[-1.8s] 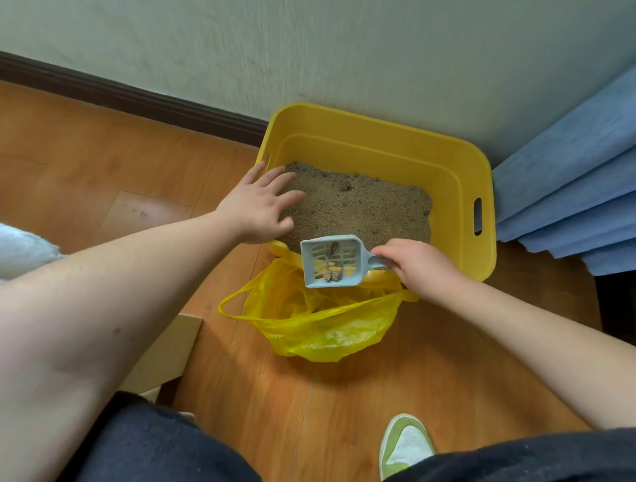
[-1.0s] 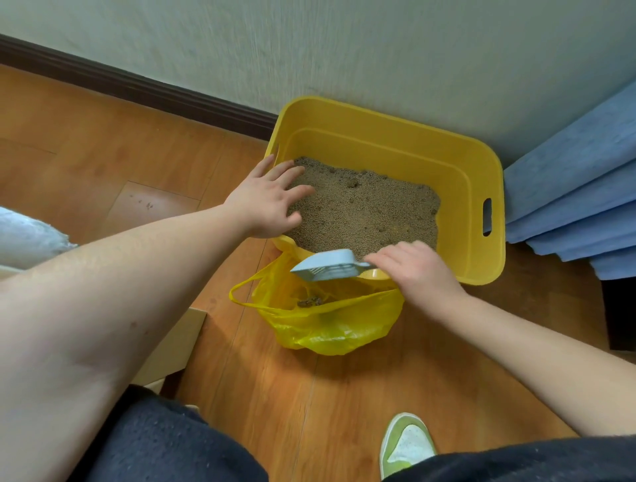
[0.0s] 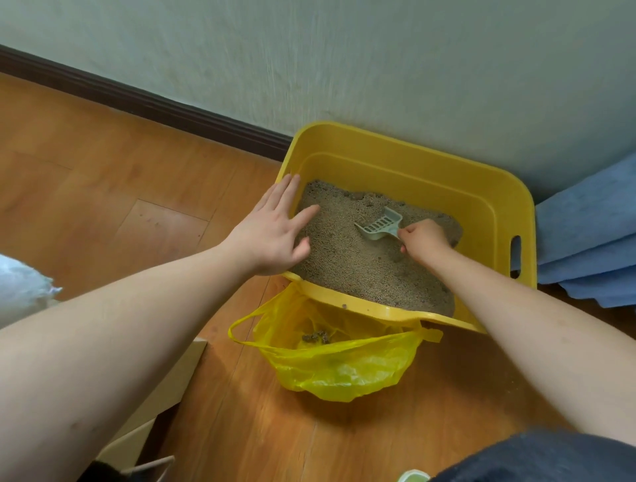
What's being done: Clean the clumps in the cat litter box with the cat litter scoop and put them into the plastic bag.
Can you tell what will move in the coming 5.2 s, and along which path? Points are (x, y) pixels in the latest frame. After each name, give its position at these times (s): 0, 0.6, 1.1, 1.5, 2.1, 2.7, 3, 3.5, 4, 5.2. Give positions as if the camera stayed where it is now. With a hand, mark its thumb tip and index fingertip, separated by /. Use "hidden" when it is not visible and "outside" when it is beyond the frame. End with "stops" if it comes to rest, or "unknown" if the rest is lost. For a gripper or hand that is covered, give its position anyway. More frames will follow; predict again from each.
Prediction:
light blue litter scoop: (386, 226) (361, 219) (354, 220) (358, 220) (350, 213) (347, 207) (357, 212) (361, 212) (381, 229) (342, 324)
right hand: (400, 232)/(397, 245) (365, 233)/(360, 235) (355, 233)/(345, 237) (357, 234)/(350, 236) (350, 234)/(341, 230) (344, 241)/(343, 214) (358, 230)/(349, 226) (365, 234)/(357, 229) (398, 249)/(389, 245) (388, 315)/(378, 317)

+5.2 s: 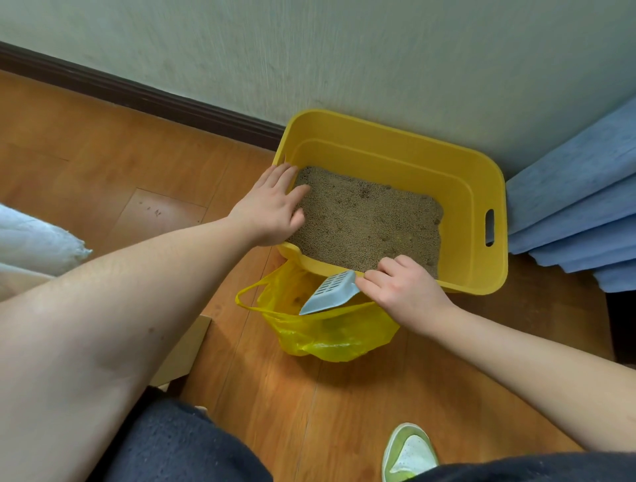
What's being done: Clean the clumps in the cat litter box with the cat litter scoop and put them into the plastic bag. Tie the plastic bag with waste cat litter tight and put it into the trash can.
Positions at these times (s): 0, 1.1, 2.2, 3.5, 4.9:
light blue litter scoop: (338, 289) (408, 237) (369, 229) stops
yellow plastic bag: (324, 320) (324, 320) (324, 320) (340, 324) (338, 416)
yellow cat litter box: (388, 204) (387, 203) (391, 204) (402, 200) (402, 200)
left hand: (302, 207)/(305, 184) (302, 211)/(306, 183) (301, 216)/(307, 190) (314, 324)/(333, 300) (171, 453)/(201, 446)
right hand: (379, 279)/(370, 282) (431, 235)/(429, 235) (388, 207)/(392, 207) (408, 315)/(409, 309) outside

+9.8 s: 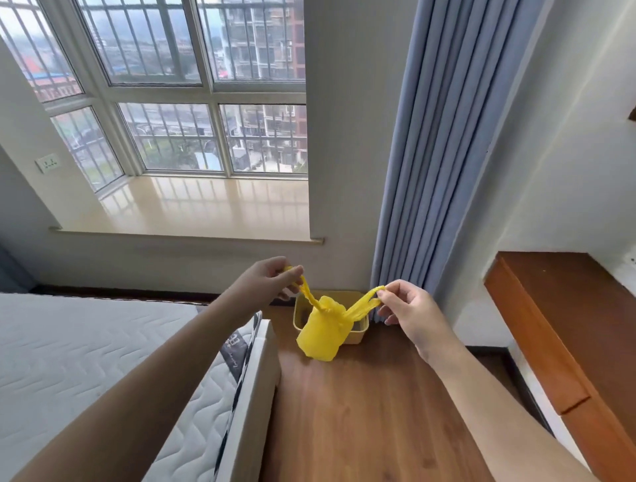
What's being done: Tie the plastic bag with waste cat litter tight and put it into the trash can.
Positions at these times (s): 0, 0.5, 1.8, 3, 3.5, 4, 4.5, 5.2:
yellow plastic bag: (325, 329) (357, 466) hidden hidden hidden outside outside outside
left hand: (301, 270)/(297, 283) (376, 447)/(382, 377) unknown
right hand: (379, 292)/(377, 300) (396, 381)/(398, 385) unknown

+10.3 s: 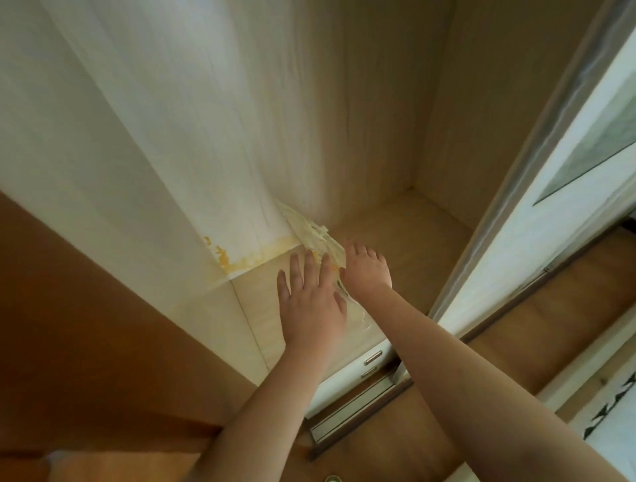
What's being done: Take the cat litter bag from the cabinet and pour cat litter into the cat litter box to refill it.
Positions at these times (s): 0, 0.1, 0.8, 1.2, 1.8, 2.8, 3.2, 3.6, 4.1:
cream printed cat litter bag: (326, 253) (323, 254) (355, 330) (414, 479) outside hidden hidden hidden hidden
left hand: (337, 287)/(326, 247) (335, 292)/(324, 253) (360, 317)/(347, 248) (454, 437)/(418, 447) unknown
right hand: (343, 267)/(350, 239) (343, 265)/(353, 244) (403, 291)/(405, 297) (584, 457)/(565, 470) unknown

